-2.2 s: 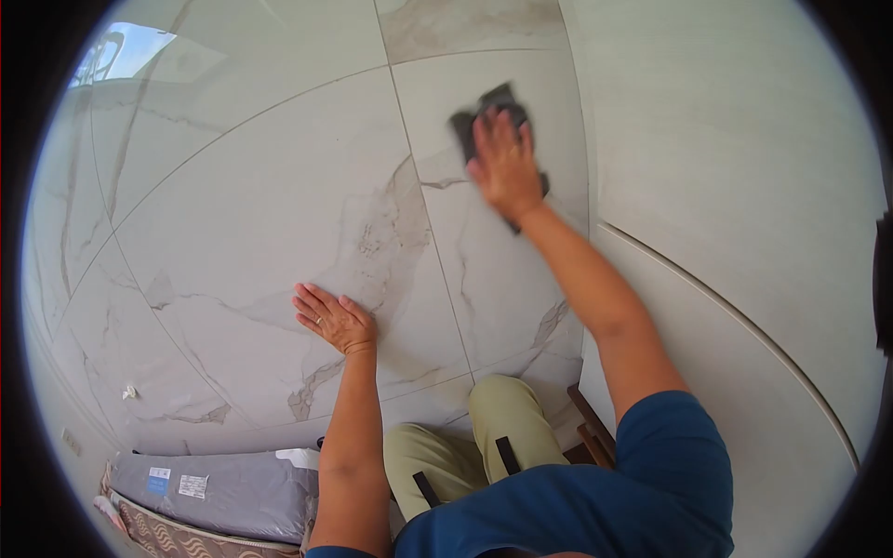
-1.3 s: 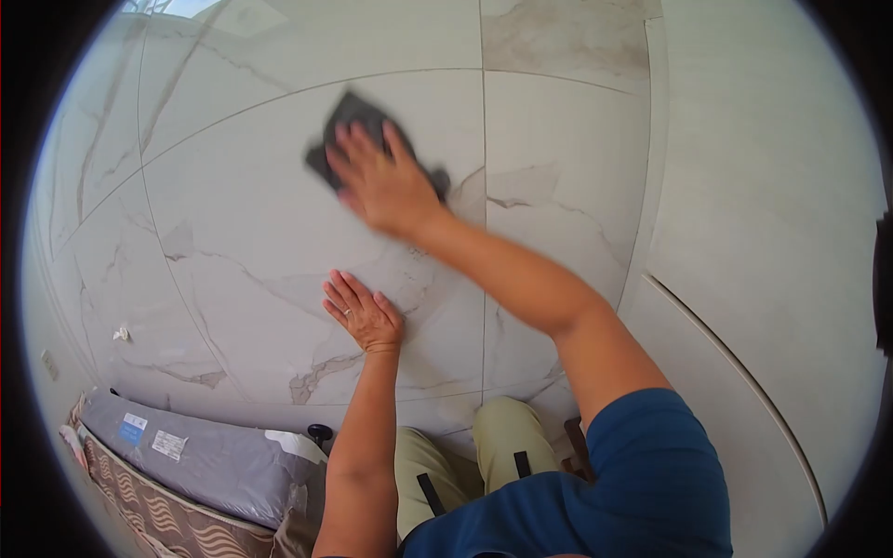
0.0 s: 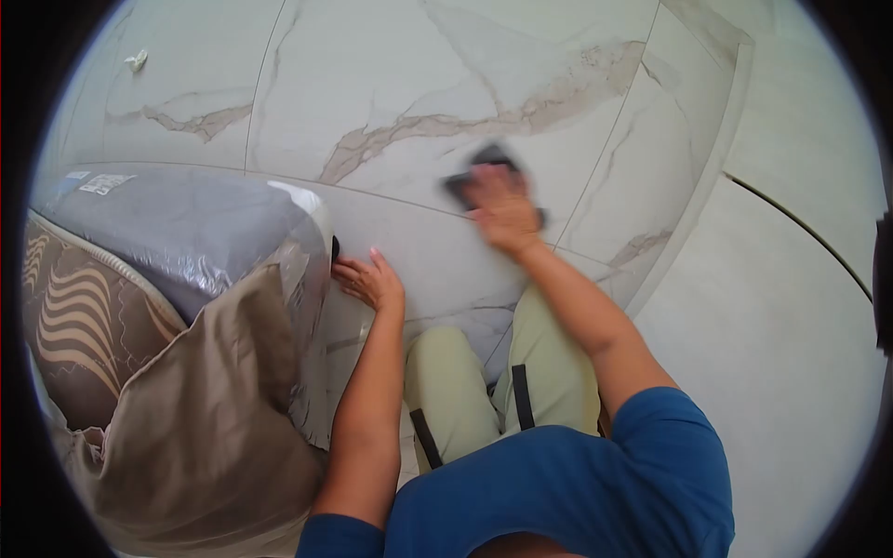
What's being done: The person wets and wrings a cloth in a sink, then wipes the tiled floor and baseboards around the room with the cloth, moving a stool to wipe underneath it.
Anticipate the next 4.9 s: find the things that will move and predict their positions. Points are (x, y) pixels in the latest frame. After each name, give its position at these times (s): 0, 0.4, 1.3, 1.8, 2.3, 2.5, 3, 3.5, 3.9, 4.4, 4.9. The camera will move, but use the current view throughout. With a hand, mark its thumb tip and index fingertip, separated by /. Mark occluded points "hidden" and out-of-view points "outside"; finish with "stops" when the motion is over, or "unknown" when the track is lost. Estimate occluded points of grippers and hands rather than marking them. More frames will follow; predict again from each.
dark gray cloth: (491, 181) (570, 91) (598, 307) (507, 316) (352, 340) (421, 328) (470, 328) (565, 287) (593, 307) (549, 361) (527, 383)
left hand: (375, 250)/(337, 255) (372, 248)/(334, 259) (363, 246)/(329, 259) (358, 300)/(343, 287) (344, 380)/(344, 366) (347, 384)/(337, 371) (414, 337)/(405, 321) (434, 316)/(424, 300) (435, 318)/(423, 301) (434, 315)/(424, 300) (431, 312)/(419, 299)
right hand: (477, 204)/(474, 171) (538, 84)/(567, 61) (582, 295)/(609, 289) (493, 322)/(498, 302) (354, 356)/(343, 342) (421, 344)/(409, 332) (458, 336)/(467, 320) (545, 289)/(568, 279) (583, 294)/(607, 291) (527, 362)/(546, 351) (511, 383)/(528, 375)

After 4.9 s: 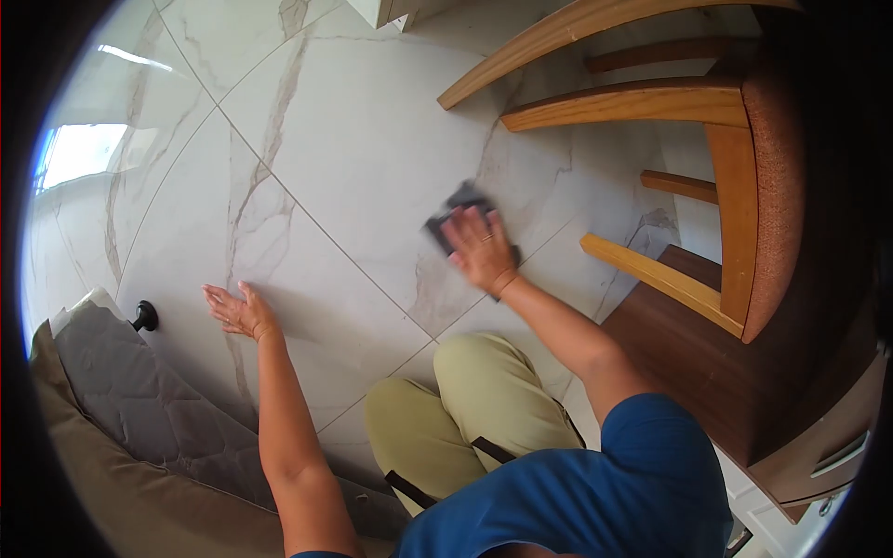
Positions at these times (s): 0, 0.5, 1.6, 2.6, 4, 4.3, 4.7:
dark gray cloth: (467, 227) (374, 239) (503, 181) hidden (551, 290) (615, 264) (595, 284)
wooden stool with orange cushioned seat: (726, 195) (726, 195) (726, 195) (612, 271) (281, 360) stops
left hand: (237, 283)/(205, 283) (261, 253)/(231, 245) (259, 249)/(228, 244) (648, 431)/(587, 241) (373, 380)/(370, 359) (459, 243)/(435, 215) (459, 238)/(432, 209)
right hand: (450, 251)/(447, 217) (373, 273)/(361, 238) (485, 201)/(500, 171) (601, 320)/(602, 318) (538, 302)/(556, 277) (607, 264)/(626, 258) (589, 282)/(609, 274)

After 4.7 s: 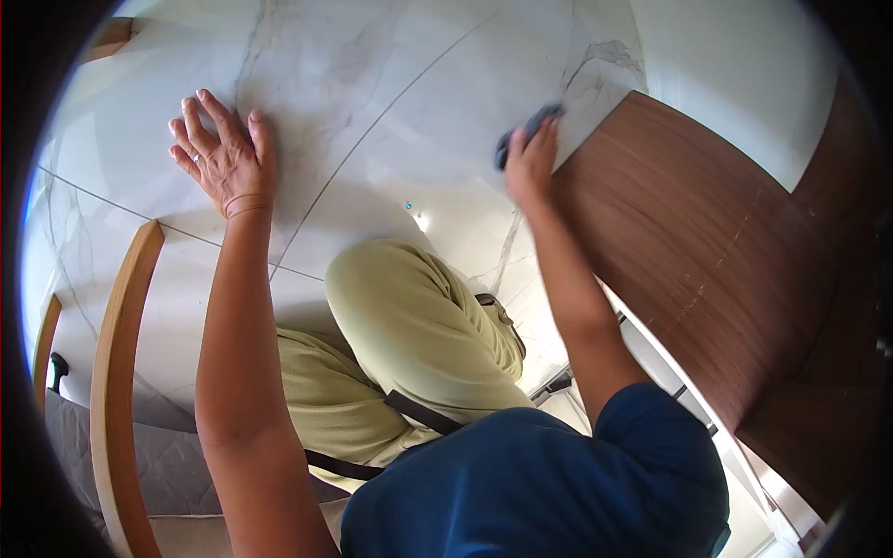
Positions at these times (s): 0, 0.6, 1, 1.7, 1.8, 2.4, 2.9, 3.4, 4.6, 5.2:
dark gray cloth: (527, 134) (530, 147) (536, 141) (413, 183) (474, 171) (481, 83) outside outside hidden outside
right hand: (517, 131)/(550, 120) (524, 167)/(534, 138) (533, 164)/(535, 135) (406, 211)/(397, 173) (455, 188)/(470, 151) (456, 91)/(481, 53) outside outside unknown

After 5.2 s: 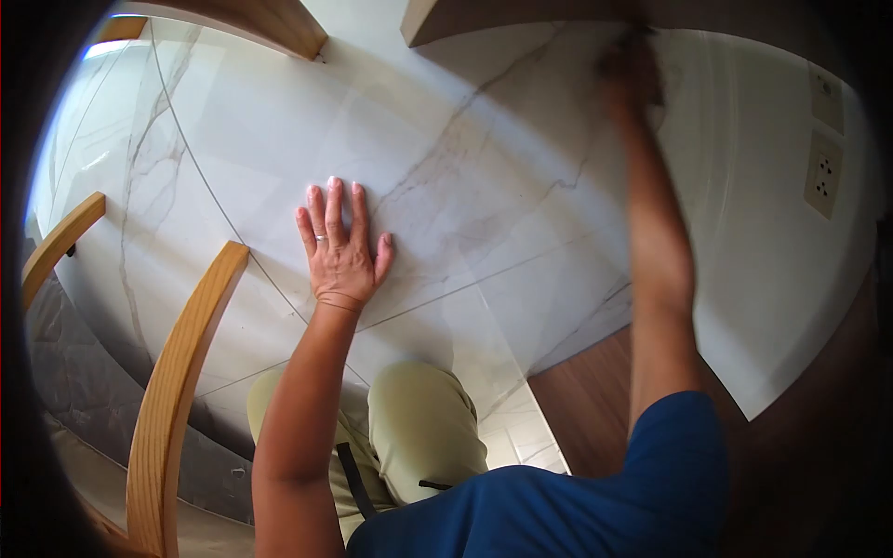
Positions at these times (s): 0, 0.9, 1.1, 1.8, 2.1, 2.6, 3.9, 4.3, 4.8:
dark gray cloth: (629, 63) (506, 90) (654, 78) (678, 239) (612, 98) (631, 232) (527, 282) (449, 317) (520, 374)
wooden stool with orange cushioned seat: (147, 388) (147, 388) (147, 388) (147, 388) (147, 388) (147, 388) (64, 405) (62, 397) hidden
right hand: (611, 51)/(634, 36) (457, 116)/(477, 72) (642, 62)/(654, 65) (680, 227)/(682, 251) (593, 81)/(603, 81) (606, 226)/(635, 217) (491, 282)/(534, 270) (417, 341)/(427, 309) (514, 374)/(517, 363)

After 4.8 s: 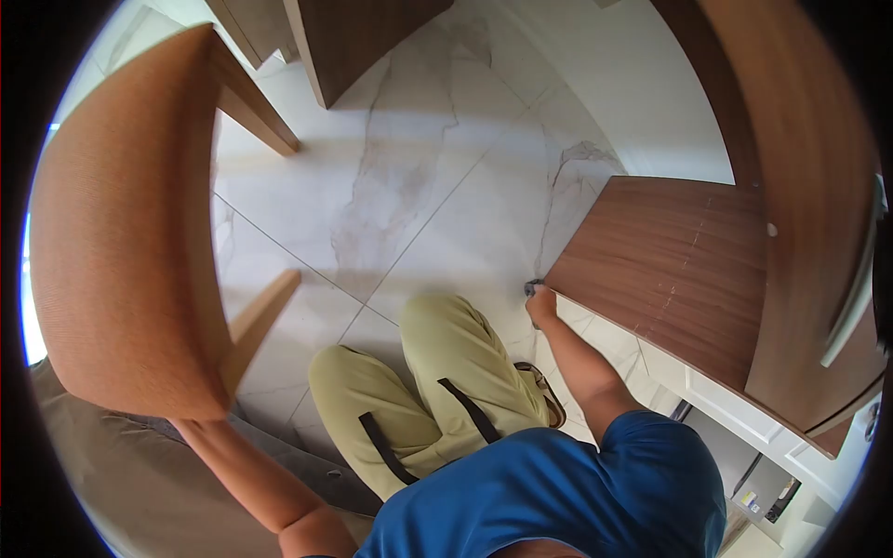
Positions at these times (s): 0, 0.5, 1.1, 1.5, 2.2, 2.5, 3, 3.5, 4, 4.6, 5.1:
dark gray cloth: (533, 292) (456, 326) hidden hidden (519, 273) (495, 271) (269, 309) (290, 273) (330, 292) (290, 246) (325, 290)
wooden stool with orange cushioned seat: (147, 237) (244, 264) (475, 186) (525, 135) (541, 92) stops
left hand: (128, 363)/(132, 339) (207, 424)/(220, 384) (299, 234)/(419, 162) (480, 80)/(559, 80) outside (260, 539)/(224, 552) (249, 523)/(226, 529) (246, 524)/(219, 533) (258, 548)/outside (376, 412)/(348, 435) (394, 405)/(352, 430)
right hand: (527, 293)/(526, 285) (495, 254)/(403, 252) (638, 258)/(586, 237) (683, 193)/(653, 169) (526, 269)/(521, 255) (493, 273)/(488, 252) (269, 328)/(257, 303) (301, 296)/(282, 275) (327, 304)/(307, 283) (286, 267)/(277, 240) (324, 305)/(306, 288)

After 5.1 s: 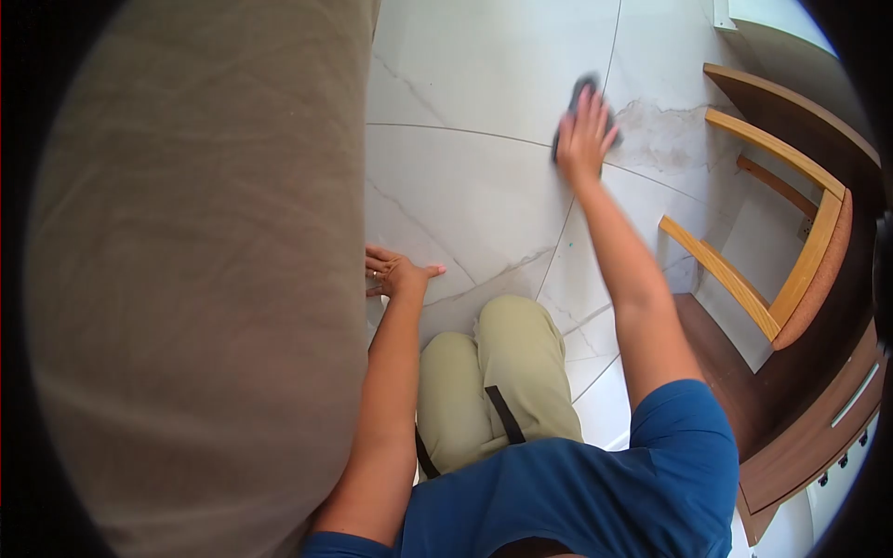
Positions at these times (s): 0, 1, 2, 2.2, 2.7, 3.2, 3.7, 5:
dark gray cloth: (586, 117) (628, 211) (396, 338) (485, 300) (503, 332) (494, 301) (548, 294) (564, 271)
left hand: (444, 270)/(354, 246) (438, 265)/(348, 244) (412, 381)/(394, 372) (401, 379)/(378, 372) (434, 341)/(409, 332) (432, 325)/(411, 316) (433, 327)/(412, 316) unknown
right hand: (555, 120)/(573, 92) (612, 201)/(634, 187) (396, 350)/(379, 341) (473, 316)/(463, 302) (490, 341)/(487, 325) (487, 307)/(493, 286) (532, 294)/(544, 274) (556, 272)/(558, 257)

